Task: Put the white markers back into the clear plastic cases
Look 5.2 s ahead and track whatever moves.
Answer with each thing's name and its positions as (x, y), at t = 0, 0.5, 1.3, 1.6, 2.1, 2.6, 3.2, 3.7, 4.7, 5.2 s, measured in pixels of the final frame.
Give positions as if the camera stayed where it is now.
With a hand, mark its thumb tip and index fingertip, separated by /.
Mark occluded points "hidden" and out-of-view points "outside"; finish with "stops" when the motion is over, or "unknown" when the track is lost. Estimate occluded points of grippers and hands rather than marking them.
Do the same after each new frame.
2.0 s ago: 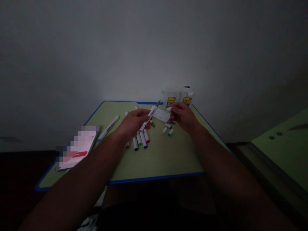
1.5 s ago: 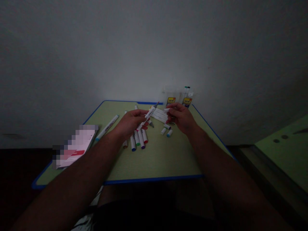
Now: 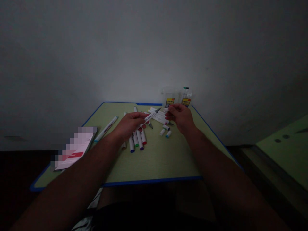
white marker with pink ends: (148, 119) (149, 120) (149, 120) (150, 120) (150, 118) (150, 119) (150, 119) (153, 117) (155, 117) (158, 115)
white marker cap with pink end: (167, 110) (164, 111) (163, 114) (163, 113) (163, 113) (162, 114) (162, 114) hidden hidden hidden
right hand: (167, 105)/(171, 107) (165, 106)/(168, 108) (164, 109)/(163, 109) (164, 109)/(165, 110) (165, 110)/(167, 111) (165, 112)/(168, 113) (164, 112)/(169, 113) (165, 108)/(168, 109) (168, 105)/(171, 108) (173, 103)/(176, 107)

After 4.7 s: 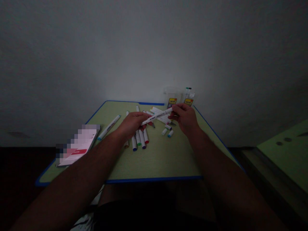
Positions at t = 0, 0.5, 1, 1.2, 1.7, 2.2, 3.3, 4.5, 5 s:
white marker with pink ends: (158, 116) (160, 115) (161, 113) (160, 112) (161, 111) (160, 110) (164, 108) (205, 79) (208, 81)
left hand: (150, 117)/(154, 118) (150, 116)/(153, 119) (149, 118)/(152, 117) (148, 115)/(151, 116) (148, 115)/(147, 116) (145, 109)/(147, 117) (146, 112)/(147, 114) (148, 117)/(149, 119) (148, 117)/(149, 119)
right hand: (171, 105)/(173, 107) (175, 103)/(178, 107) (176, 102)/(176, 105) (175, 103)/(175, 106) (174, 102)/(175, 107) (174, 104)/(175, 107) (179, 101)/(179, 101) (214, 75)/(219, 68) (225, 71)/(228, 71)

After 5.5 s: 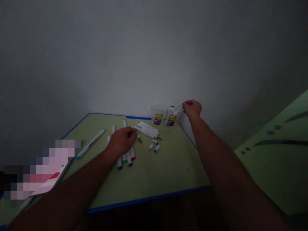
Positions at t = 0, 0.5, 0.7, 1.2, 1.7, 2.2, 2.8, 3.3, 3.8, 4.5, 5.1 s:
white marker with pink ends: (179, 110) (174, 115) stops
white marker with red ends: (133, 153) (133, 153) (133, 153) (133, 153) (133, 153) (133, 153) (133, 153) (136, 148) (139, 146) (138, 133) (134, 135)
left hand: (135, 133)/(136, 135) (136, 134)/(137, 135) (136, 134)/(137, 137) (137, 134)/(138, 137) (136, 134)/(137, 136) (127, 130)/(129, 129) (124, 126)/(124, 126) (123, 127)/(125, 126) (124, 127)/(125, 127) (139, 130)/(135, 133) (130, 127)/(134, 127)
right hand: (184, 104)/(184, 103) (175, 109)/(176, 107) (176, 109)/(176, 108) (176, 108)/(177, 105) (170, 108)/(168, 109) (154, 128)/(154, 130) (139, 143)/(137, 142) (133, 153)/(135, 153) (141, 151)/(141, 148) (138, 140)/(144, 140) (143, 132)/(144, 135)

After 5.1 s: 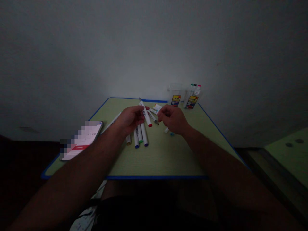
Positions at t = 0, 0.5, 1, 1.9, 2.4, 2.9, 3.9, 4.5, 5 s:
white marker with red ends: (146, 114) (145, 112) (143, 109) (120, 101) (116, 101) (109, 99) (111, 100) (110, 100) (125, 102)
white marker cap with red end: hidden hidden hidden (145, 112) (145, 112) (145, 112) (147, 111) (146, 111) (165, 109)
left hand: (144, 108)/(148, 109) (147, 108)/(150, 107) (145, 106)/(147, 105) (124, 97)/(126, 95) (127, 100)/(128, 98) (122, 96)/(123, 94) (123, 97)/(124, 96) (124, 97)/(125, 96) (138, 104)/(139, 102)
right hand: (157, 113)/(159, 116) (170, 110)/(167, 110) (176, 114)/(173, 113) (170, 112)/(169, 112) (153, 107)/(153, 109) (143, 108)/(143, 109) (149, 109)/(148, 109) (146, 114)/(146, 113) (165, 111)/(164, 108)

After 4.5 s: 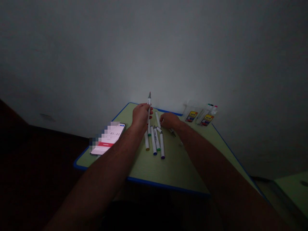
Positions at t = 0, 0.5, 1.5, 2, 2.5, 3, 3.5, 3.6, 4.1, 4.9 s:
white marker with red ends: (149, 109) (162, 113) (173, 124) (172, 124) (172, 125) (177, 125) (179, 126) (179, 127) (182, 127) (184, 128)
white marker cap with red end: (161, 121) (183, 122) (189, 125) (191, 125) (191, 125) (194, 121) (194, 121) (192, 122) (189, 123) (186, 126)
left hand: (151, 106)/(151, 105) (163, 115)/(163, 113) (173, 123)/(171, 120) (170, 120)/(172, 120) (171, 122)/(172, 120) (175, 125)/(174, 122) (176, 127)/(175, 124) (176, 128)/(176, 125) (177, 129)/(177, 126) (177, 129)/(175, 128)
right hand: (162, 123)/(161, 122) (184, 125)/(182, 122) (188, 127)/(189, 124) (192, 122)/(192, 124) (193, 122)/(192, 125) (197, 121)/(198, 120) (197, 122)/(198, 119) (195, 122)/(196, 120) (192, 123)/(191, 122) (190, 125)/(190, 127)

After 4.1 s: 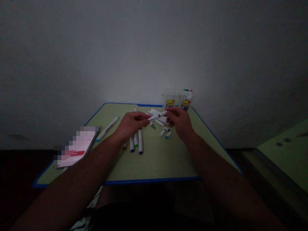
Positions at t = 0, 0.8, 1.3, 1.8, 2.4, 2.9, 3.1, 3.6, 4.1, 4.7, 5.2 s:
white marker with red ends: (152, 119) (153, 119) (159, 114) (198, 84) (193, 92) (189, 101) stops
left hand: (151, 121)/(151, 118) (151, 122)/(149, 121) (151, 120)/(152, 114) (145, 117)/(146, 112) (145, 117)/(146, 115) (145, 117)/(146, 116) (144, 118)/(146, 116) (143, 118)/(146, 117) (141, 117)/(143, 115) (134, 112)/(136, 110) (135, 113)/(137, 111)
right hand: (165, 112)/(166, 111) (163, 115)/(165, 116) (169, 109)/(170, 109) (216, 77)/(217, 79) (200, 83)/(199, 84) (192, 92)/(193, 92) (191, 93)/(193, 91) (199, 87)/(199, 86) (173, 106)/(173, 109) (172, 113)/(170, 113) (173, 116)/(168, 115)

